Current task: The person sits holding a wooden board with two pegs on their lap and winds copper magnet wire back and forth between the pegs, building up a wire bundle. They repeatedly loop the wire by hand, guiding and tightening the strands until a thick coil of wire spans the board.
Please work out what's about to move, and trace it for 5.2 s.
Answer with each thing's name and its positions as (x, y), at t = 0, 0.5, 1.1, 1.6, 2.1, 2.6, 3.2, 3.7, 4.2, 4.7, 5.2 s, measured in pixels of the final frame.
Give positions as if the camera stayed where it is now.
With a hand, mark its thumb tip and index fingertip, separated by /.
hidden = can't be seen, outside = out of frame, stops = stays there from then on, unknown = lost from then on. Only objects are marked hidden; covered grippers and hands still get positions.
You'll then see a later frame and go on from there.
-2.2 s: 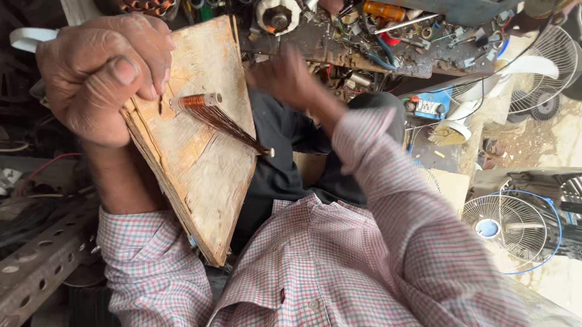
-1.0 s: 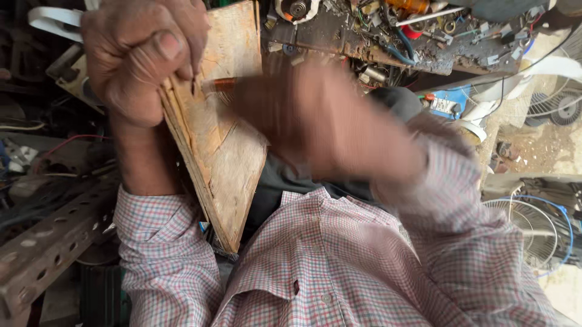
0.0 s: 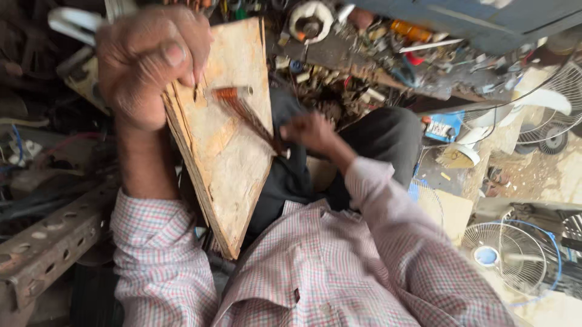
wooden board with two pegs: (226, 136) (233, 139) (232, 136) (219, 130) (228, 136) (242, 139) (241, 136) (236, 130) (234, 136) (224, 137) (234, 134)
copper wire coil: (247, 114) (256, 117) (244, 104) (250, 118) (252, 113) (264, 117) (262, 107) (264, 111) (261, 113) (253, 111) (260, 113)
left hand: (175, 49)/(184, 83) (197, 47)/(198, 80) (196, 42)/(205, 76) (166, 41)/(181, 73) (184, 43)/(191, 78) (217, 45)/(216, 78) (221, 41)/(221, 71) (212, 31)/(215, 76) (202, 38)/(202, 73) (177, 42)/(190, 78) (201, 33)/(208, 64)
right hand: (277, 128)/(285, 122) (243, 44)/(252, 47) (285, 144)/(264, 134) (286, 184)/(283, 181) (277, 115)/(283, 111) (272, 44)/(275, 42) (293, 131)/(287, 139) (285, 187)/(283, 185) (286, 129)/(280, 123) (298, 128)/(293, 139) (279, 219)/(278, 216)

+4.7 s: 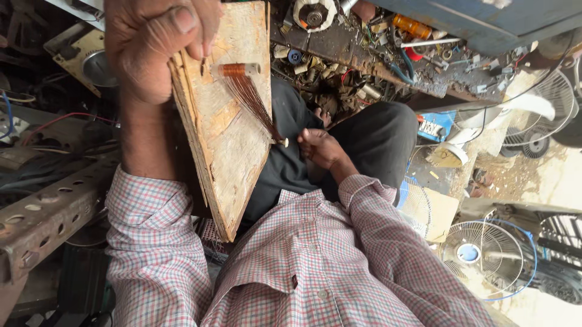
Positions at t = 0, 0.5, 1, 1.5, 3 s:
left hand: (184, 12)/(193, 53) (208, 6)/(212, 40) (187, 10)/(190, 49) (176, 8)/(189, 49) (206, 7)/(207, 50)
right hand: (295, 118)/(289, 129) (272, 206)/(272, 203) (287, 82)/(289, 95) (277, 136)/(286, 143) (274, 144)/(276, 144)

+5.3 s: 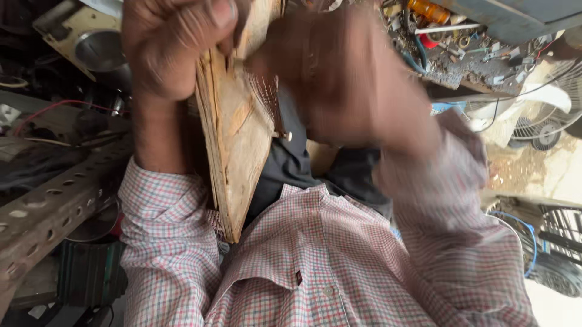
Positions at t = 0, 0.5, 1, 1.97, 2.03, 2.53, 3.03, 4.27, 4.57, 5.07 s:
wooden board with two pegs: (236, 118) (232, 108) (227, 110) (241, 115) (240, 116) (223, 112) hidden (223, 108) stops
copper wire coil: (266, 98) (260, 89) (254, 91) (257, 90) (257, 88) (244, 88) (253, 87) (255, 89) (254, 82) (255, 88)
left hand: (214, 7)/(221, 44) outside/(210, 20) outside/(195, 40) (205, 6)/(206, 45) (204, 6)/(204, 44) (156, 1)/(174, 16) unknown
right hand: (296, 87)/(276, 68) (297, 175)/(293, 178) (283, 127)/(281, 127) (274, 168)/(280, 171) (277, 163)/(284, 168) (305, 95)/(309, 94) (288, 179)/(281, 174) (285, 124)/(285, 119) (287, 138)/(283, 127) (279, 167)/(280, 163)

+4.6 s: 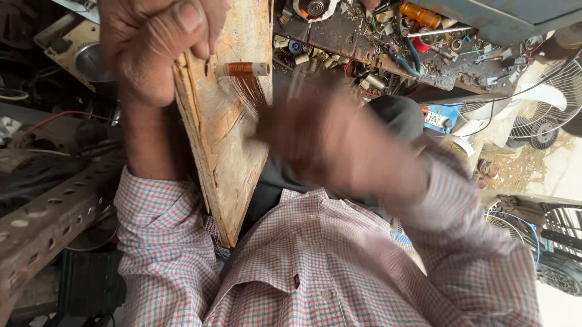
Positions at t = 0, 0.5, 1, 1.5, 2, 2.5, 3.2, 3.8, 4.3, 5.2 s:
wooden board with two pegs: (226, 118) (223, 116) (222, 117) (239, 123) (220, 117) (221, 120) (219, 115) (222, 115) (244, 121) (226, 116)
copper wire coil: (249, 91) (252, 97) (251, 97) (260, 101) (246, 97) (247, 96) (241, 94) (248, 98) stops
left hand: (188, 10)/(197, 49) (181, 4)/(194, 46) (178, 14)/(189, 49) (208, 22)/(208, 58) (157, 17)/(173, 35) (162, 21)/(178, 42) (158, 7)/(177, 27) (172, 8)/(183, 37) (213, 24)/(215, 59) (176, 11)/(191, 48)
right hand: (283, 144)/(279, 134) (277, 173)/(278, 169) (281, 123)/(286, 126) (276, 43)/(280, 42) (294, 120)/(289, 115) (285, 179)/(284, 176) (273, 167)/(271, 165) (283, 131)/(288, 126) unknown

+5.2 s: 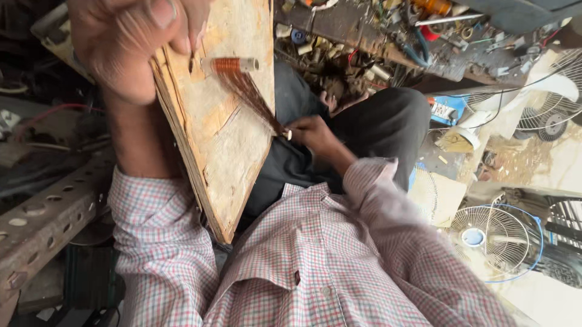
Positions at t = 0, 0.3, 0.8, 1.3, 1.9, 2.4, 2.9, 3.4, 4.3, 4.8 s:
wooden board with two pegs: (220, 114) (227, 116) (217, 111) (228, 117) (231, 116) (231, 117) (226, 110) (219, 110) (233, 111) (226, 109)
left hand: (162, 3)/(181, 42) (187, 7)/(199, 50) outside/(175, 35) (177, 7)/(189, 48) (187, 17)/(194, 53) (196, 4)/(206, 45) outside/(195, 37) outside/(189, 25) outside/(199, 36) outside/(193, 45)
right hand: (279, 123)/(278, 125) (276, 169)/(278, 170) (285, 151)/(285, 149) (277, 87)/(285, 84) (281, 31)/(279, 35) (307, 86)/(286, 72) (284, 183)/(280, 178) (279, 131)/(280, 131) (294, 164)/(286, 162) (282, 148)/(285, 148)

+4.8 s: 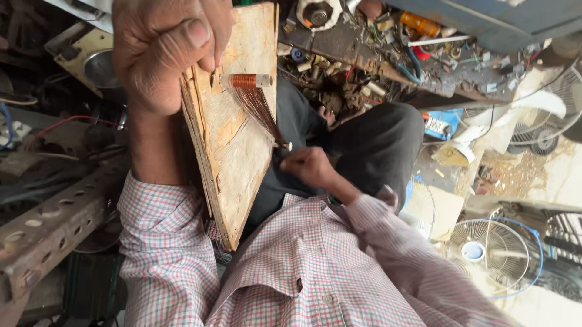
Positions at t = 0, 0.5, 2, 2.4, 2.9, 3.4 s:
wooden board with two pegs: (233, 123) (244, 129) (235, 122) (248, 130) (243, 131) (227, 124)
left hand: (199, 27)/(204, 65) (215, 40)/(211, 74) (197, 24)/(204, 63) (222, 42)/(219, 73) (216, 32)/(216, 68) (187, 27)/(196, 67)
right hand: (282, 160)/(284, 160) (291, 97)/(284, 93) (283, 163)/(285, 162) (275, 63)/(282, 69) (278, 171)/(276, 168) (280, 160)/(281, 157)

